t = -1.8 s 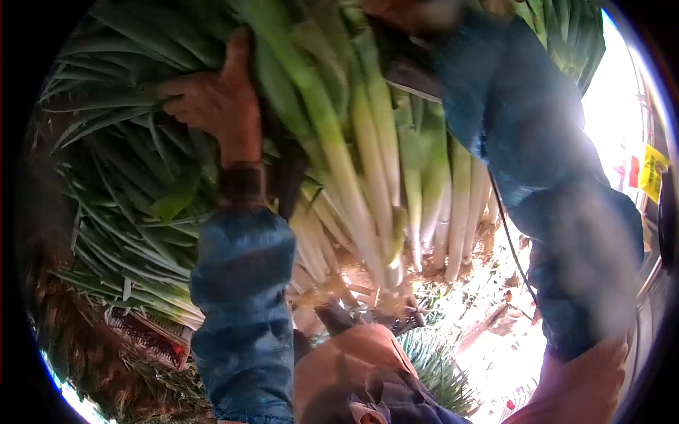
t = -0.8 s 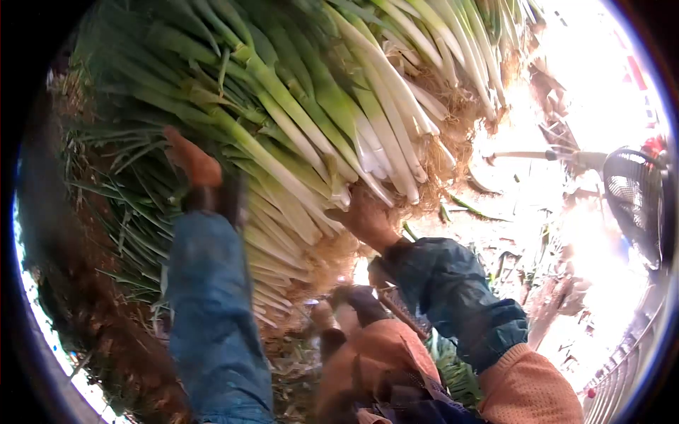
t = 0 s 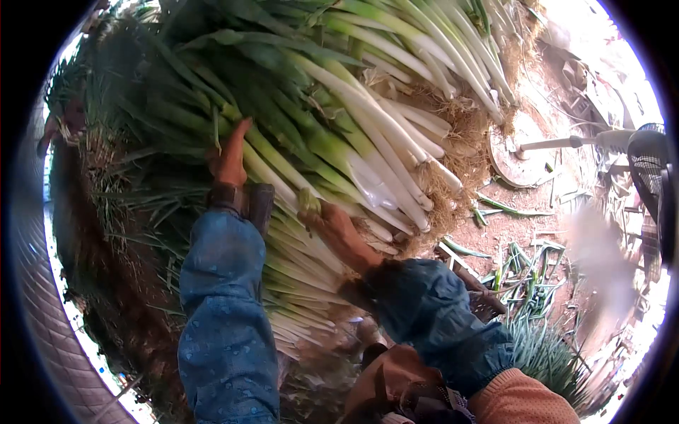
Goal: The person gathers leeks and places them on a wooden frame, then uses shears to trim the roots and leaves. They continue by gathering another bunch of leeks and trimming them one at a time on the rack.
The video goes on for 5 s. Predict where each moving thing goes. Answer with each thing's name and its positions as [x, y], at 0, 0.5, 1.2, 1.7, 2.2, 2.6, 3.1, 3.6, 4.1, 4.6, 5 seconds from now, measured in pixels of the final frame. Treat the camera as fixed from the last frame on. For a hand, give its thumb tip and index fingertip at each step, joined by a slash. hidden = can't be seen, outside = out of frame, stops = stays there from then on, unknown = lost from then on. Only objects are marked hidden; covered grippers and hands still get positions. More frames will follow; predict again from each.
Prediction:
long green leek leaf: [308, 200] [386, 192] [333, 220] [482, 389] [434, 396] outside outside hidden hidden hidden hidden
left hand: [239, 126]/[243, 117] [242, 154]/[245, 121] [245, 139]/[236, 124] [229, 173]/[237, 134] [265, 289]/[269, 295] [334, 379]/[330, 373] [426, 400]/[423, 388] [460, 410]/[461, 410] [463, 412]/[462, 413] [455, 403]/[456, 405] [456, 404]/[456, 405]
right hand: [310, 212]/[311, 215] [457, 247]/[442, 250] [388, 294]/[381, 280] [476, 395]/[478, 388] outside outside outside outside [438, 417]/[433, 421] [421, 412]/[418, 410] outside

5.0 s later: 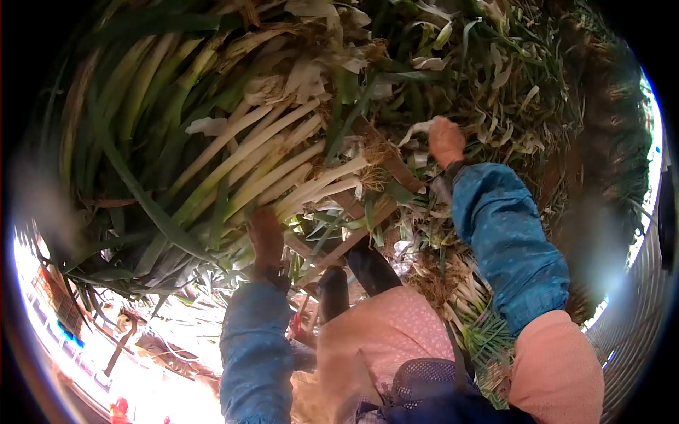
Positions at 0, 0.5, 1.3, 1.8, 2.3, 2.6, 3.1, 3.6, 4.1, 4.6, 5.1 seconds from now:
bunch of leeks with shaggy roots: [242, 191] [248, 188] [234, 187] [247, 196] [256, 193] [255, 193] [259, 198] [263, 201] [256, 200] [254, 202] [260, 199]
green leek leaf with pale sheath: hidden hidden hidden [224, 121] [355, 64] hidden hidden hidden hidden hidden hidden
left hand: [272, 222]/[270, 211] [254, 226]/[256, 207] [210, 194]/[191, 172] [216, 200]/[206, 191] [217, 204]/[213, 195] [213, 204]/[208, 193] [224, 213]/[217, 194] [229, 215]/[217, 194] [234, 226]/[224, 206] [239, 240]/[230, 217] [241, 239]/[233, 216]
right hand: [424, 134]/[429, 134] [349, 168]/[343, 158] [253, 106]/[274, 69] [325, 95]/[319, 83] outside [310, 65]/[302, 19] [286, 159]/[285, 153] [376, 68]/[367, 47] [431, 47]/[433, 44] [246, 181]/[250, 164] [387, 93]/[392, 73]

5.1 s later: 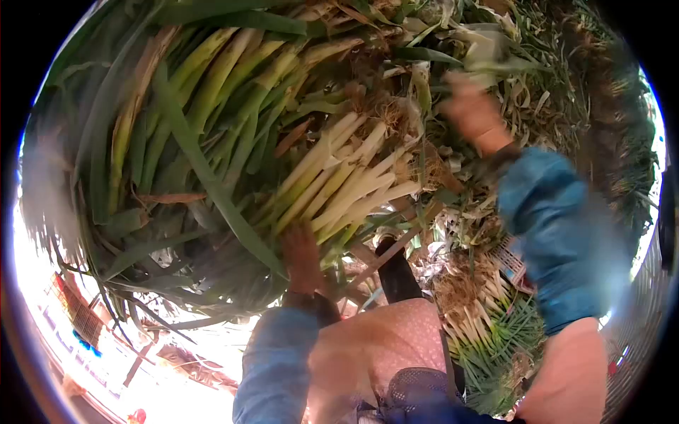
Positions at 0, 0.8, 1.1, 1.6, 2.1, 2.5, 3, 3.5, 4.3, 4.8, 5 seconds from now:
bunch of leeks with shaggy roots: [318, 204] [321, 204] [324, 201] [319, 205] [330, 211] [342, 225] [335, 228] [328, 229] [350, 213] [350, 209] [341, 215]
green leek leaf with pale sheath: hidden [352, 190] [453, 115] [412, 110] hidden hidden hidden hidden hidden hidden hidden
left hand: [308, 241]/[302, 219] [315, 242]/[309, 219] [318, 241]/[312, 220] [302, 217]/[285, 194] [308, 227]/[296, 204] [337, 250]/[328, 225] [332, 254]/[321, 231] [341, 268]/[324, 246] [347, 179]/[343, 170] [346, 185]/[343, 187] [306, 189]/[303, 190]
right hand: [450, 110]/[452, 92] [384, 168]/[370, 158] [515, 83]/[515, 82] [339, 169]/[337, 152] [460, 117]/[464, 90] [321, 201]/[305, 175] [487, 76]/[481, 68] [309, 198]/[309, 184] [397, 130]/[390, 122] [475, 98]/[478, 105] [443, 146]/[451, 118]

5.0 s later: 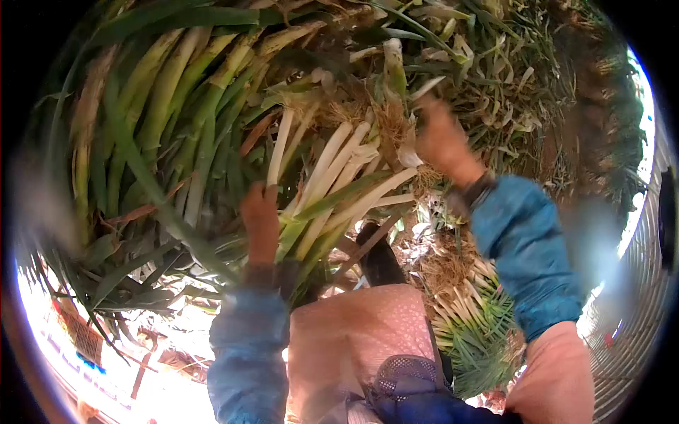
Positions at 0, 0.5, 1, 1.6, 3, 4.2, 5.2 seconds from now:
bunch of leeks with shaggy roots: [313, 212] [333, 203] [337, 196] [337, 196] [321, 221] [322, 229] [345, 228]
long green leek leaf: [342, 197] [367, 150] [430, 87] hidden hidden hidden hidden
left hand: [274, 189]/[272, 189] [328, 207]/[308, 183] [335, 213]/[316, 180] [339, 217]/[315, 176] [306, 225]/[300, 214] [311, 263]/[304, 243] [349, 257]/[315, 226]
right hand: [419, 130]/[426, 100] [407, 131]/[401, 113] [455, 99]/[454, 89] [407, 100]/[413, 97] [513, 71]/[514, 64] [320, 183]/[317, 164] [438, 106]/[444, 116]

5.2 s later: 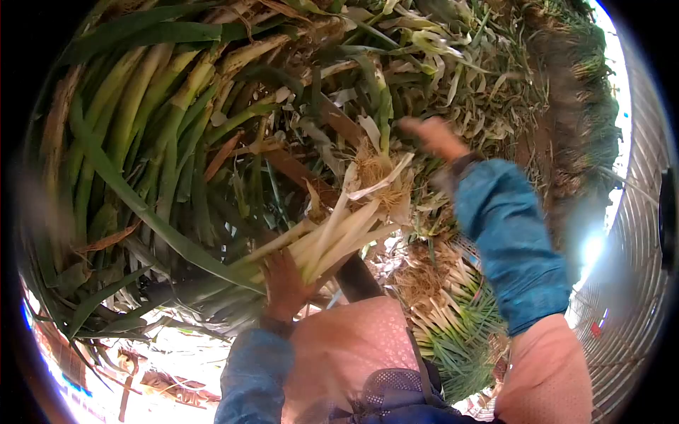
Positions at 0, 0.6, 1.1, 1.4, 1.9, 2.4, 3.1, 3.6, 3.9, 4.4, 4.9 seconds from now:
bunch of leeks with shaggy roots: [313, 249] [316, 250] [299, 256] [288, 262] [292, 271] [296, 269] [300, 257] [306, 254] [310, 256] [317, 253] [331, 249]
left hand: [319, 278]/[283, 248] [315, 284]/[289, 246] [304, 286]/[296, 259] [288, 296]/[284, 275] [278, 259]/[267, 254] [279, 254]/[274, 252] [293, 254]/[273, 239] [297, 252]/[280, 240] [303, 262]/[282, 243] [320, 281]/[292, 241] [354, 277]/[327, 232]
right hand: [406, 121]/[412, 131] [342, 186]/[344, 184] [408, 138]/[412, 123] [308, 220]/[312, 215] [334, 234]/[337, 232] [348, 211]/[349, 207] [377, 183]/[378, 176] [349, 197]/[354, 188] [441, 157]/[450, 155] [417, 200]/[424, 199] [425, 182]/[424, 190]

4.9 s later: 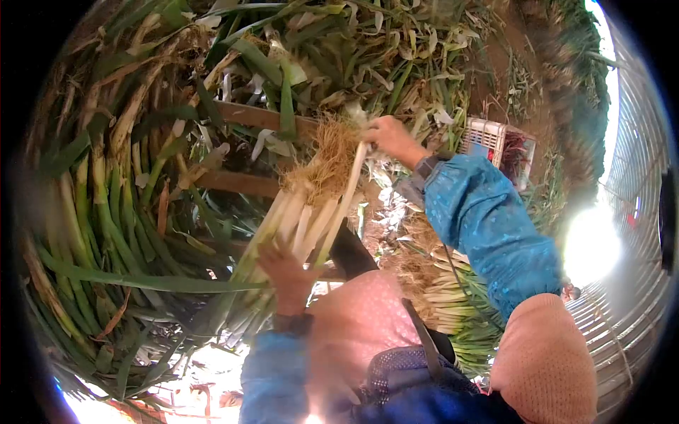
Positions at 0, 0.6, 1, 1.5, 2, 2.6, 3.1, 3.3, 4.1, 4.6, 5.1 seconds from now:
bunch of leeks with shaggy roots: [286, 246] [280, 248] [283, 246] [275, 253] [280, 248] [283, 242] [281, 241] [278, 243] [267, 279] [276, 292] [284, 294]
left hand: [324, 263]/[273, 233] [328, 227]/[287, 211] [296, 248]/[281, 220] [284, 272]/[255, 252] [298, 260]/[263, 236] [294, 260]/[263, 234] [288, 259]/[263, 233] [289, 258]/[262, 231] [304, 273]/[308, 254] [298, 285]/[293, 277] [298, 301]/[297, 276]
right hand: [357, 136]/[363, 144] [300, 118]/[324, 126] [382, 69]/[389, 77] [360, 148]/[368, 147] [418, 84]/[426, 85] [452, 41]/[449, 43] [358, 162]/[362, 151] [398, 119]/[396, 117] [252, 262]/[252, 240] [278, 287]/[291, 270] [290, 289]/[300, 268]

